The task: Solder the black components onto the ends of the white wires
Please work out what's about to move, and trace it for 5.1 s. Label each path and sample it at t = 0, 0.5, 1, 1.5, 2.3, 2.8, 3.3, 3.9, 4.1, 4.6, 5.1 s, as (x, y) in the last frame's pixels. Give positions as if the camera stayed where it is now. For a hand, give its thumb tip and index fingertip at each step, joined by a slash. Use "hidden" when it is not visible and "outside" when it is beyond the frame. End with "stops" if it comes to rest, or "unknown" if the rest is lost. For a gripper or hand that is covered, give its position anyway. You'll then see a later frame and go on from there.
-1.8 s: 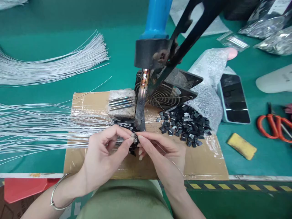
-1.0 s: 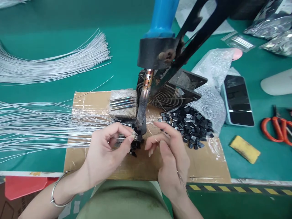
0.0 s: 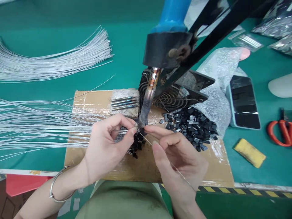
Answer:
thin silver solder wire: (170, 162) (170, 162) (170, 163) (169, 162) (167, 164) (167, 164) (167, 163) (165, 162) (165, 163) (161, 165) (159, 165)
right hand: (152, 144)/(157, 154) (152, 144)/(157, 153) (152, 143)/(156, 152) (152, 142)/(156, 152) (150, 143)/(154, 153) (150, 143)/(154, 153) (150, 143)/(153, 153) (149, 143)/(152, 151) (149, 144)/(152, 152) (146, 144)/(149, 151) (146, 144)/(147, 150)

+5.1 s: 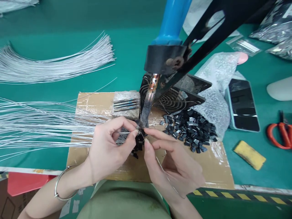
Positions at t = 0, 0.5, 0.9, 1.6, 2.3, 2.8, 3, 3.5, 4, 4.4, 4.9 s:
thin silver solder wire: (159, 164) (160, 163) (160, 163) (160, 163) (201, 153) (203, 150) (202, 148) (198, 147) (194, 146) stops
small bunch of white wires: hidden hidden hidden hidden hidden hidden hidden hidden (93, 67) (85, 59) (67, 68)
single white wire: (76, 99) (76, 99) (76, 99) (76, 99) (76, 99) (68, 99) (49, 93) (48, 89) (51, 89) stops
left hand: (134, 133)/(136, 137) (135, 133)/(136, 138) (134, 133)/(136, 137) (134, 133)/(136, 138) (123, 134)/(125, 139) (100, 94)/(99, 89) (99, 80)/(101, 83) (96, 68)/(97, 69) (95, 71)/(96, 70) (91, 58)/(88, 60) (89, 68)/(82, 74)
right hand: (147, 144)/(148, 150) (146, 143)/(147, 148) (146, 143)/(147, 148) (145, 143)/(147, 148) (220, 143)/(182, 132) (224, 145)/(184, 137) (221, 143)/(186, 138) (209, 139)/(183, 139) (201, 137)/(180, 139) (198, 137)/(179, 139) (198, 136)/(179, 138)

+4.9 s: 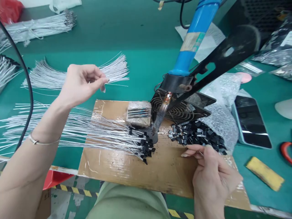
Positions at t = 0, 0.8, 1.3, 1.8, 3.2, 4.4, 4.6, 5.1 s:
thin silver solder wire: (202, 155) (173, 169) (172, 170) (185, 155) (174, 160) (180, 161) (181, 170) (177, 166)
small bunch of white wires: (97, 80) (132, 147) (135, 154) (133, 148) (135, 150) stops
left hand: (113, 80)/(106, 85) (130, 143)/(125, 150) (139, 157)/(141, 158) (145, 148)/(143, 156) (145, 150)/(146, 159) stops
right hand: (208, 146)/(189, 148) (149, 151)/(151, 160) (151, 156)/(153, 166) (190, 145)/(170, 149) (155, 151)/(152, 154) (163, 149)/(153, 150) (164, 153)/(153, 149) (161, 152)/(152, 149)

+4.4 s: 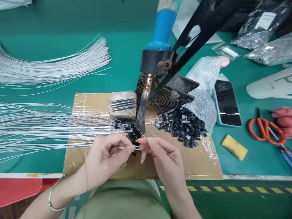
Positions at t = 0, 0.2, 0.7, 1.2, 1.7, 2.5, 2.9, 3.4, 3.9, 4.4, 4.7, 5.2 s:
thin silver solder wire: (164, 151) (165, 160) (162, 156) (161, 154) stops
left hand: (131, 145)/(132, 156) (131, 145)/(131, 156) (131, 145)/(132, 155) (131, 143)/(132, 152) (130, 145)/(132, 153) (131, 143)/(133, 151) (131, 144)/(133, 152) (130, 141)/(131, 148) stops
right hand: (148, 141)/(139, 143) (149, 145)/(138, 143) (147, 145)/(137, 143) (142, 146)/(137, 146) (140, 145)/(138, 149) (140, 143)/(138, 146) (140, 143)/(138, 147) (141, 142)/(135, 142) (139, 143)/(136, 144) (141, 144)/(140, 149) (141, 144)/(139, 149) (141, 142)/(138, 144)

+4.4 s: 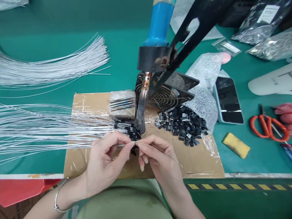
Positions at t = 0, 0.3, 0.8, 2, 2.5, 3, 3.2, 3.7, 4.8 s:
thin silver solder wire: (162, 151) (162, 151) (161, 152) (181, 163) (185, 153) (170, 154) (169, 154) (168, 154) (167, 160)
small bunch of white wires: (120, 145) (120, 145) (122, 144) (120, 141) (120, 141) (121, 144) (121, 144) (121, 144) (121, 134)
small black component: hidden hidden hidden (159, 130) (159, 134) (140, 141) (139, 141) (139, 141) (139, 132)
left hand: (129, 144)/(131, 149) (129, 144)/(131, 149) (129, 143)/(131, 148) (130, 140)/(133, 143) (130, 140)/(132, 143) (133, 141)/(134, 147) (133, 141)/(135, 147) (134, 141)/(135, 148) (134, 132)/(133, 137)
right hand: (140, 144)/(139, 149) (140, 143)/(138, 149) (141, 142)/(138, 144) (160, 131)/(160, 132) (156, 136)/(158, 133) (141, 142)/(141, 137) (140, 143)/(140, 138) (139, 145)/(140, 139) (149, 144)/(153, 154)

